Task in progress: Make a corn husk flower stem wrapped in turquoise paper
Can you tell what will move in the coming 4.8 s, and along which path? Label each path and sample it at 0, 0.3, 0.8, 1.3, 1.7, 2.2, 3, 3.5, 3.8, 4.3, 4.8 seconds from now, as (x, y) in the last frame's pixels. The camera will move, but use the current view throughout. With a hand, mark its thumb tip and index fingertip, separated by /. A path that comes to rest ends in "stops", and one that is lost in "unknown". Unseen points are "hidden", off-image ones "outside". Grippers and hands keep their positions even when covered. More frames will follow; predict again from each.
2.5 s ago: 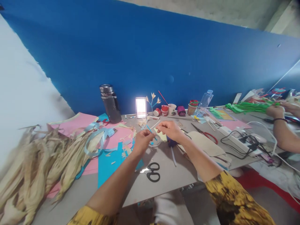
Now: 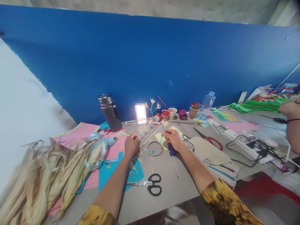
corn husk flower with turquoise stem: (164, 131) (162, 132) (164, 131) (173, 127) (172, 127) (167, 130) (164, 130) (163, 131) stops
corn husk flower with turquoise stem: (141, 135) (141, 136) (144, 133) (163, 127) (163, 129) (161, 130) (160, 130) (159, 131) (160, 131) (158, 131) (155, 131)
left hand: (138, 138)/(139, 140) (138, 138)/(139, 139) (144, 134)/(143, 138) (159, 141)/(157, 145) (163, 144)/(159, 148) (157, 138)/(157, 138) (159, 141)/(158, 141) (158, 140)/(157, 142) stops
right hand: (162, 132)/(164, 136) (160, 134)/(163, 138) (162, 131)/(164, 135) (167, 127)/(170, 130) (164, 128)/(166, 130) (161, 132)/(163, 133) (159, 133)/(161, 135) (158, 135)/(159, 136) (158, 135)/(160, 136) stops

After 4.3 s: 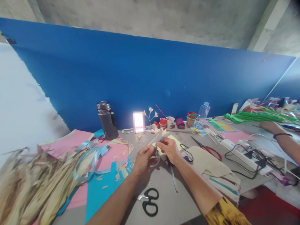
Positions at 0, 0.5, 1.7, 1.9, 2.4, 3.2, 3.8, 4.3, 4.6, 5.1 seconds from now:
left hand: (156, 148)/(156, 151) (155, 148)/(155, 151) (156, 149)/(153, 149) (155, 149)/(153, 148) (154, 149)/(153, 147) (155, 149)/(152, 144) (158, 152)/(156, 152) (157, 150)/(156, 150) stops
right hand: (156, 143)/(159, 146) (155, 145)/(157, 147) (155, 146)/(157, 149) (155, 146)/(156, 149) (154, 146)/(156, 150) (154, 147)/(154, 150) (156, 144)/(156, 149) stops

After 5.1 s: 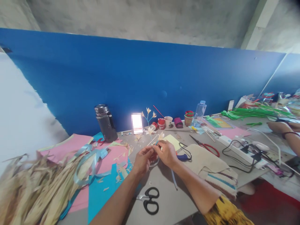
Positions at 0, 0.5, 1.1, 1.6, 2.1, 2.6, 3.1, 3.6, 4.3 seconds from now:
corn husk flower with turquoise stem: (158, 141) (158, 142) (162, 139) (160, 139) (163, 138) stops
corn husk flower with turquoise stem: (151, 138) (153, 138) (155, 135) (155, 136) (159, 135) (155, 136) stops
left hand: (155, 150)/(154, 149) (154, 152)/(156, 153) (154, 151)/(155, 150) (158, 153)/(157, 154) (157, 151)/(158, 150) (156, 149)/(156, 152) (159, 151)/(157, 152) (161, 153)/(159, 148) (157, 148)/(158, 152)
right hand: (154, 146)/(156, 150) (154, 146)/(154, 152) (156, 143)/(157, 147) (155, 143)/(157, 149) (157, 140)/(159, 146) (156, 143)/(157, 147) (157, 142)/(157, 145) (159, 140)/(160, 145) (158, 141)/(158, 145)

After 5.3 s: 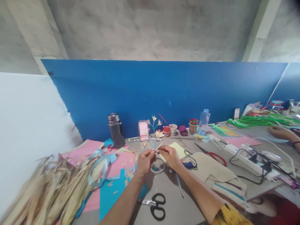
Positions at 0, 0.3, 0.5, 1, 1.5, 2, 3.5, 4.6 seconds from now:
corn husk flower with turquoise stem: (156, 142) (162, 144) (162, 143) (185, 133) (181, 134) hidden (164, 146) (163, 144)
corn husk flower with turquoise stem: (155, 141) (156, 142) (156, 142) (182, 127) (176, 131) hidden (160, 144) (158, 141)
corn husk flower with thin stem: (144, 146) (144, 146) (144, 146) (144, 146) (144, 146) (147, 140) (153, 148) (152, 147)
left hand: (155, 151)/(156, 155) (159, 153)/(159, 157) (161, 154)/(161, 155) (137, 147)/(137, 152) (136, 152)/(137, 154) (147, 147)/(146, 149) (159, 152)/(160, 154) (160, 152)/(159, 158)
right hand: (159, 150)/(157, 150) (160, 150)/(159, 151) (161, 150)/(162, 153) (178, 135)/(180, 140) (175, 137)/(177, 141) unknown

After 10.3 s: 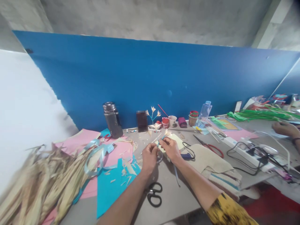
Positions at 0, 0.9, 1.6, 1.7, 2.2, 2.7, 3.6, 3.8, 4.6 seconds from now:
corn husk flower with turquoise stem: (163, 138) (164, 138) (163, 137) (164, 138) (164, 140) (163, 142) (157, 134) (151, 132) (161, 137)
corn husk flower with turquoise stem: (157, 134) (158, 133) (158, 133) (158, 133) (161, 134) (158, 136) (151, 130) (145, 130) (155, 134)
corn husk flower with thin stem: (152, 137) (152, 138) (152, 135) (152, 135) (155, 136) (153, 139) (147, 135) (141, 134) (149, 138)
left hand: (158, 147)/(158, 149) (158, 146)/(158, 148) (157, 144)/(154, 142) (158, 145)/(154, 142) (160, 147)/(157, 143) unknown

